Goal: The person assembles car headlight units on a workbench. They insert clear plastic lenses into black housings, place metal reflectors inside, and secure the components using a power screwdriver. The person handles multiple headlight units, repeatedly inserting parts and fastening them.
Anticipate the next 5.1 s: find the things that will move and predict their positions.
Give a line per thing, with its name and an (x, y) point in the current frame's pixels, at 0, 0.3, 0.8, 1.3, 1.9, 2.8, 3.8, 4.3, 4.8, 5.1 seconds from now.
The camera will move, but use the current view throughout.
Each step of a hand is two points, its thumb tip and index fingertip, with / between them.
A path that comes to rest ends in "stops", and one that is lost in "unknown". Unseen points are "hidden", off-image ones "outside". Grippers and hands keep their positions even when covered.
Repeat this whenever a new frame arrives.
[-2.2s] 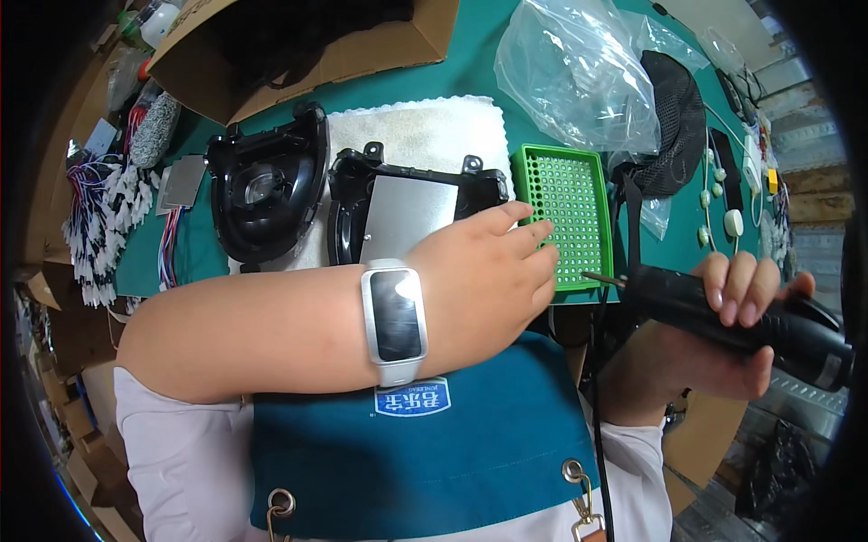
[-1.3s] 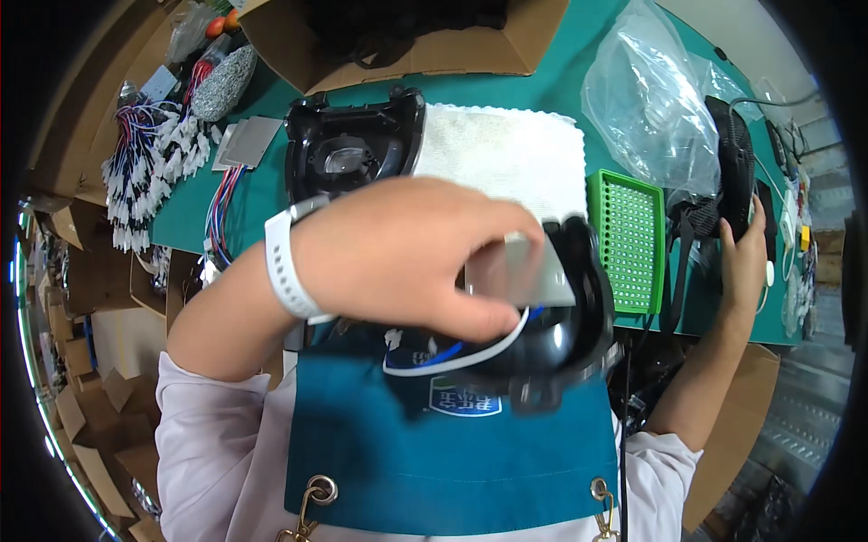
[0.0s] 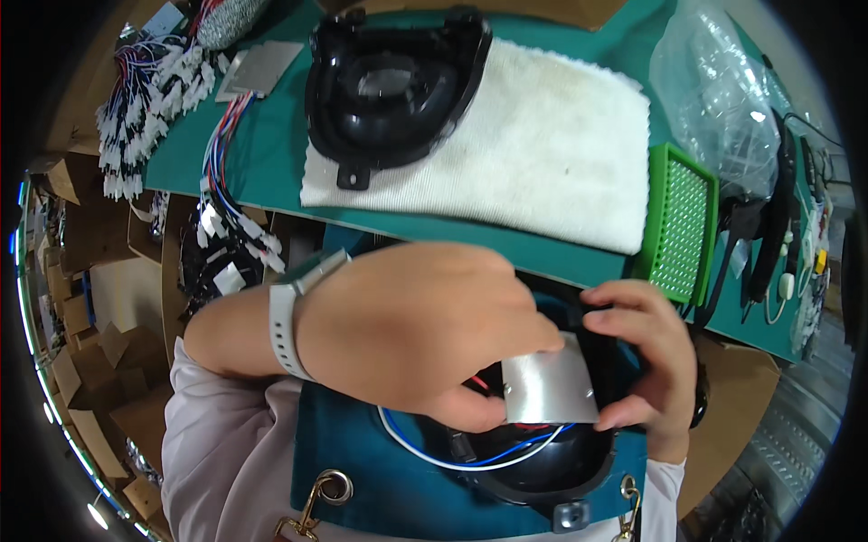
black headlight unit with metal plate and wires: (542, 400) (598, 351) (779, 277) (778, 281) (801, 314) (743, 294) (727, 366) (239, 150) (71, 321) (138, 290)
left hand: (477, 394)/(551, 341) (515, 342)/(617, 265) (603, 429)/(693, 97) outside/(543, 527) (635, 509)/(749, 487) (666, 434)/(701, 391) (642, 400)/(809, 250) (123, 181)/(221, 71) (65, 281)/(60, 230) (132, 310)/(138, 294)
right hand: (587, 435)/(594, 321) (744, 356)/(663, 237) (840, 356)/(825, 264) (809, 352)/(804, 283) (796, 387)/(764, 240) (786, 345)/(736, 225) (772, 310)/(724, 239) (782, 422)/(822, 291) (804, 306)/(809, 256) (754, 206)/(767, 194)

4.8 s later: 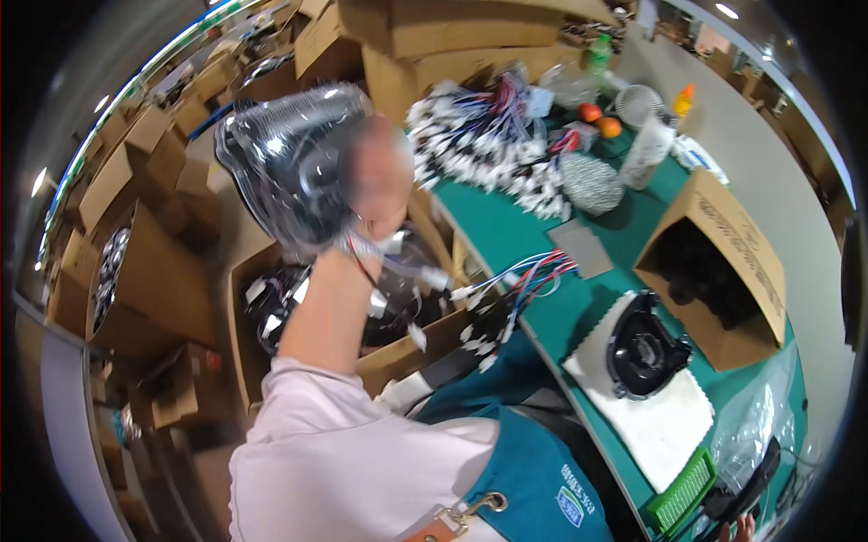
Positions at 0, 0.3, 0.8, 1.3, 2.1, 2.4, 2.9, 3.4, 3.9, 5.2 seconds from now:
black power screwdriver: (753, 488) (753, 488) (753, 488) (751, 490) (761, 521) (752, 510) (753, 506) (749, 535) outside (745, 532)
black headlight unit with metal plate and wires: (298, 169) (288, 207) (263, 293) hidden hidden hidden hidden hidden hidden hidden
black headlight housing: (646, 347) (646, 347) (646, 347) (642, 348) (675, 418) stops
metal plate with coloured wires: (583, 249) (583, 249) (583, 249) (583, 249) (583, 249) (551, 237) (564, 245) (584, 249) (575, 258) (647, 285)
left hand: (343, 148)/(402, 127) (270, 211)/(284, 209) (268, 295)/(243, 301) (573, 384)/(597, 374) (606, 325)/(648, 294) (522, 229)/(557, 206) (539, 247)/(578, 225) (563, 249)/(600, 221) (553, 266)/(594, 235) (654, 385)/(695, 376)
right hand: outside/(752, 521) (731, 489)/(743, 486) (706, 494)/(722, 489) (714, 532)/(737, 531) outside/(767, 527) outside/(746, 525) (728, 535)/(745, 521) outside/(764, 534) unknown

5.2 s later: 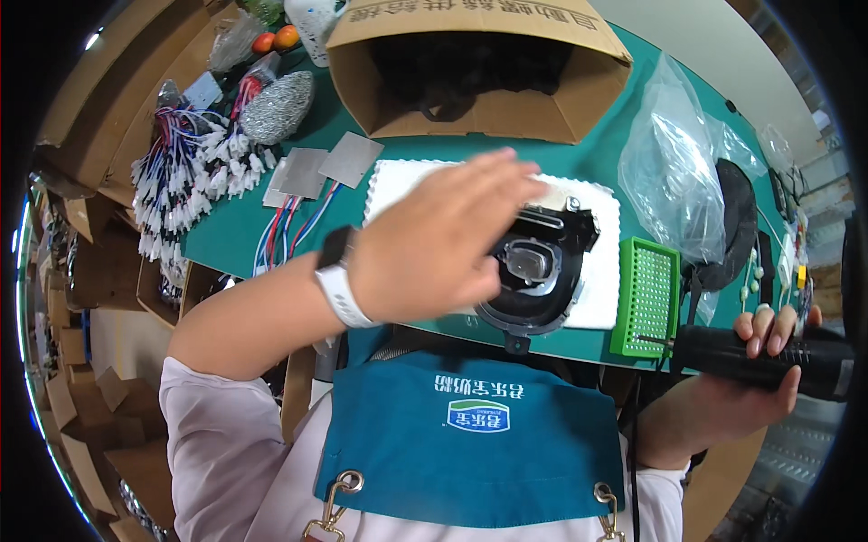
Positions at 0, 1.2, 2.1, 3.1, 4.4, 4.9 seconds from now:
black power screwdriver: (762, 360) (761, 353) (750, 287) (728, 257) (781, 335) (744, 362)
metal plate with coloured wires: (350, 159) (212, 66) (545, 255) (555, 265) (543, 265) (529, 258)
left hand: (473, 243)/(521, 193) (243, 79)/(204, 37) (541, 287)/(547, 222) (549, 291)/(559, 238) (548, 297)/(553, 225) (504, 302)/(506, 212)
right hand: (795, 379)/(804, 298) (788, 367)/(796, 301) (793, 312)/(772, 199) (688, 251)/(707, 164) (825, 363)/(813, 263) (756, 373)/(754, 306)

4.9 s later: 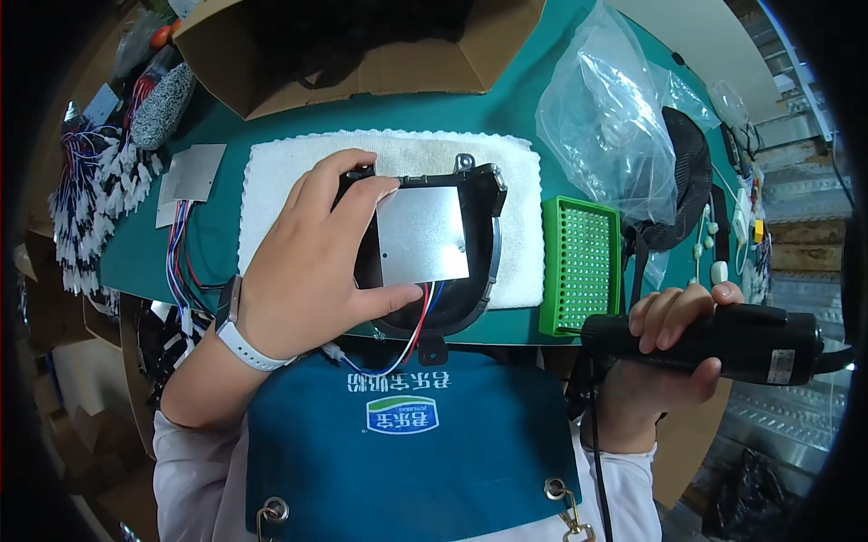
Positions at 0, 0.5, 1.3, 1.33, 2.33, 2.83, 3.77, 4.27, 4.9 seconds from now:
black power screwdriver: (705, 341) (701, 345) (727, 349) (713, 333) (345, 249) (789, 146) (685, 215) stops
black headlight housing: (423, 255) (423, 255) (424, 246) (423, 245) (419, 238) (435, 220) (169, 418) hidden hidden
metal plate with coloured wires: (422, 234) (423, 238) (446, 233) (446, 233) (448, 228) (460, 194) hidden hidden hidden
left hand: (398, 290)/(385, 183) (353, 344)/(407, 273) (404, 289)/(429, 272) (406, 288)/(430, 272) (416, 298)/(434, 277) (460, 301)/(458, 282) (164, 385)/(163, 391) (78, 306)/(72, 307) unknown
right hand: (723, 370)/(717, 279) (715, 393)/(723, 285) (800, 437)/(840, 278) (802, 433)/(840, 255) (418, 377)/(433, 49) (766, 133)/(768, 113) (612, 287)/(646, 261) (557, 362)/(582, 372) (579, 350)/(586, 360)

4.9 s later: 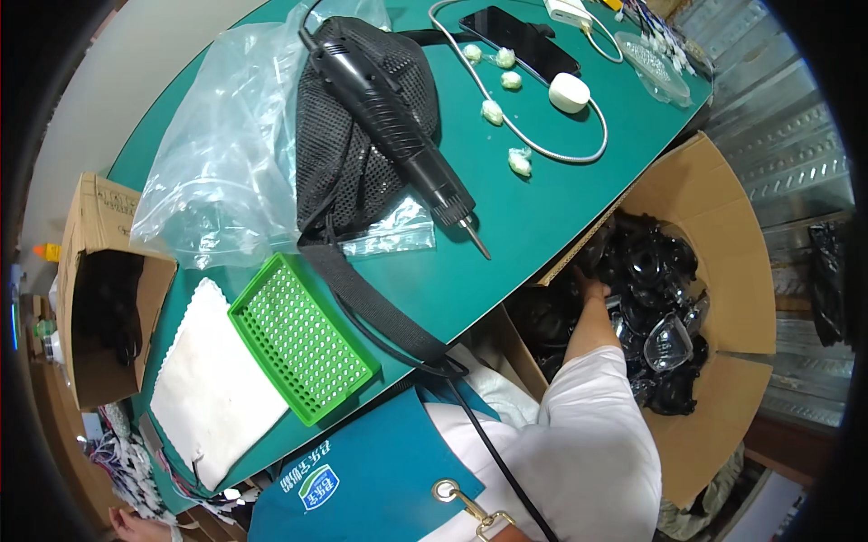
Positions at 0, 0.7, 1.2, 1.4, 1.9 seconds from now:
black headlight housing with clear lens: hidden hidden (717, 253) (753, 266) (161, 411)
left hand: (110, 507)/(103, 503) (127, 482)/(117, 472) (177, 471)/(176, 437) outside/(183, 445) (149, 415)/(156, 392)
right hand: (574, 264)/(592, 264) (557, 275)/(571, 273) (718, 311)/(730, 296) (663, 494)/(785, 392) (208, 431)/(170, 418)

